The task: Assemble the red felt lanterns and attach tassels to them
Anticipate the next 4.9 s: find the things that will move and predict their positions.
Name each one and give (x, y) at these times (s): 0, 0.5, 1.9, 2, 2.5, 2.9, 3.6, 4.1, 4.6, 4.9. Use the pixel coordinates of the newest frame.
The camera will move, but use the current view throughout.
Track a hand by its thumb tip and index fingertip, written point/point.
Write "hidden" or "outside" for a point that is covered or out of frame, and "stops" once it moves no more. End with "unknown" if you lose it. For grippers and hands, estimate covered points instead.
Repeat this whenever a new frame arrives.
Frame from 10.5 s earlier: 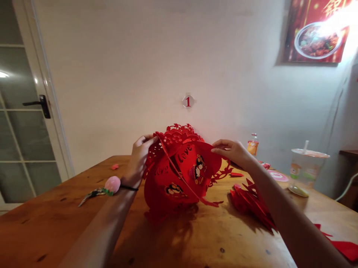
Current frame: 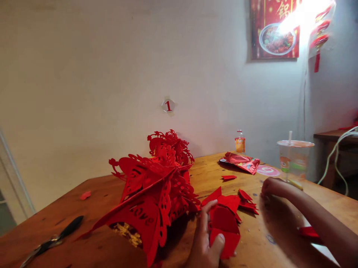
red felt heart-shaped tassel: (224, 229) (190, 260) (171, 257) (172, 260) (179, 267) outside outside outside (175, 256) (173, 250)
left hand: (227, 236)/(217, 203) (187, 263)/(185, 225) (175, 234)/(176, 233) (174, 235)/(176, 229) (178, 238)/(181, 238) (177, 235)/(179, 242) (178, 238)/(180, 240) (178, 237)/(179, 241) (179, 243)/(176, 228) (179, 244)/(180, 235)

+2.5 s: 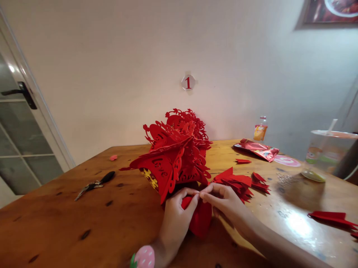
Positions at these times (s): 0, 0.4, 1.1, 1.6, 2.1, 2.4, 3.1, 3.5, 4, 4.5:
red felt lantern with Love cutouts: (173, 160) (173, 160) (173, 160) (173, 160) (173, 160) (173, 160) (173, 160) (177, 166) (177, 163) (177, 170)
red felt heart-shaped tassel: (199, 214) (198, 216) (199, 219) (201, 221) (196, 206) (194, 201) (203, 207) (229, 154) (203, 149) (194, 154)
left hand: (198, 194)/(200, 196) (197, 192)/(198, 198) (198, 194)/(200, 197) (198, 195)/(197, 198) (199, 198)/(196, 188) (199, 199)/(199, 193) (211, 220)/(207, 195) (202, 152)/(197, 135) (185, 137)/(184, 137) (180, 137)/(187, 132)
right hand: (200, 193)/(202, 198) (199, 197)/(199, 199) (201, 199)/(201, 200) (202, 200)/(202, 202) (205, 194)/(206, 196) (204, 197)/(205, 199) (213, 189)/(215, 191) (230, 133)/(232, 134) (199, 125)/(201, 128) (193, 134)/(192, 138)

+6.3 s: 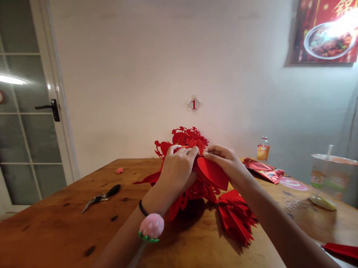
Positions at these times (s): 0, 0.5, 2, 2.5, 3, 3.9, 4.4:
red felt heart-shaped tassel: (213, 172) (210, 173) (206, 171) (204, 171) (201, 173) (202, 173) (214, 155)
left hand: (196, 164)/(199, 158) (196, 158)/(201, 157) (194, 158)/(200, 154) (194, 159)/(198, 155) (194, 159)/(197, 157) (196, 160)/(198, 158) (203, 158)/(201, 153)
right hand: (204, 154)/(205, 154) (205, 152)/(207, 154) (203, 154)/(203, 154) (203, 153)/(203, 154) (205, 154)/(199, 154) (206, 156)/(201, 157) (213, 148)/(209, 143)

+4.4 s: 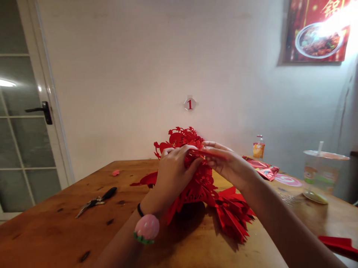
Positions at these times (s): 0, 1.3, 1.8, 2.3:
red felt lantern with Love cutouts: (187, 185) (180, 179) (162, 175) hidden
red felt heart-shaped tassel: (209, 155) (195, 147) (173, 126) hidden
left hand: (198, 158)/(196, 153) (172, 175)/(169, 164) (148, 146)/(144, 149) unknown
right hand: (208, 148)/(204, 144) (218, 143)/(212, 138) (209, 147)/(209, 135) (228, 135)/(212, 131)

